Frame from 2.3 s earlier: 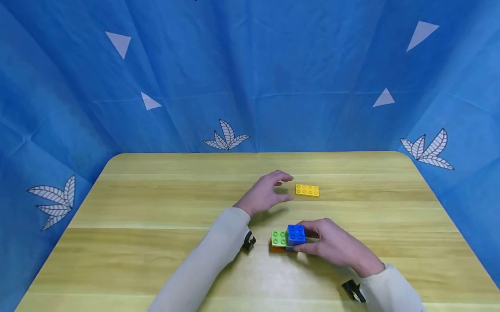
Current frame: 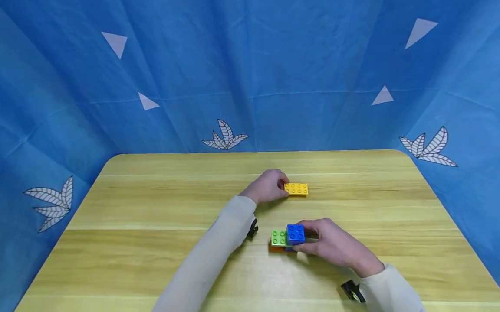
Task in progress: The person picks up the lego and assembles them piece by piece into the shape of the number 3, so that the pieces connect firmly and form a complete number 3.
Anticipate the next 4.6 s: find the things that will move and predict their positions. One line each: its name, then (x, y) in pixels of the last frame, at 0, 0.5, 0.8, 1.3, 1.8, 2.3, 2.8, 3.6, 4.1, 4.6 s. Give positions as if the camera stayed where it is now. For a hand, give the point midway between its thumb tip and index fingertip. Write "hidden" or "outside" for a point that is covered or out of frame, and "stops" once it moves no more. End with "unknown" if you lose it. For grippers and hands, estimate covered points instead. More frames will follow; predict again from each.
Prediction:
yellow flat lego plate: (296, 189) (288, 190) (285, 192) (277, 195) (271, 200) (268, 205) (264, 210) (263, 211) (268, 216) (280, 224)
left hand: (291, 189) (283, 190) (278, 192) (271, 195) (265, 199) (262, 206) (258, 211) (257, 211) (262, 218) (274, 223)

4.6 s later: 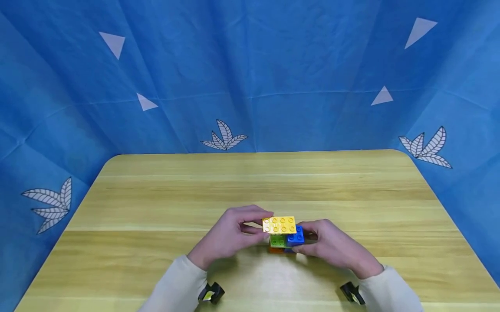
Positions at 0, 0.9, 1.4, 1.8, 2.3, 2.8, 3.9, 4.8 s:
yellow flat lego plate: (279, 225) (288, 232) (288, 232) (288, 232) (288, 231) (288, 231) (289, 201) (279, 188)
blue, green and orange lego stack: (287, 241) (288, 246) (288, 245) (287, 245) (288, 245) (287, 246) (292, 231) (287, 213)
left hand: (273, 224) (283, 232) (282, 232) (281, 231) (282, 232) (283, 231) (280, 222) (274, 207)
right hand: (290, 241) (292, 243) (292, 242) (290, 231) (292, 231) (292, 232) (296, 201) (295, 195)

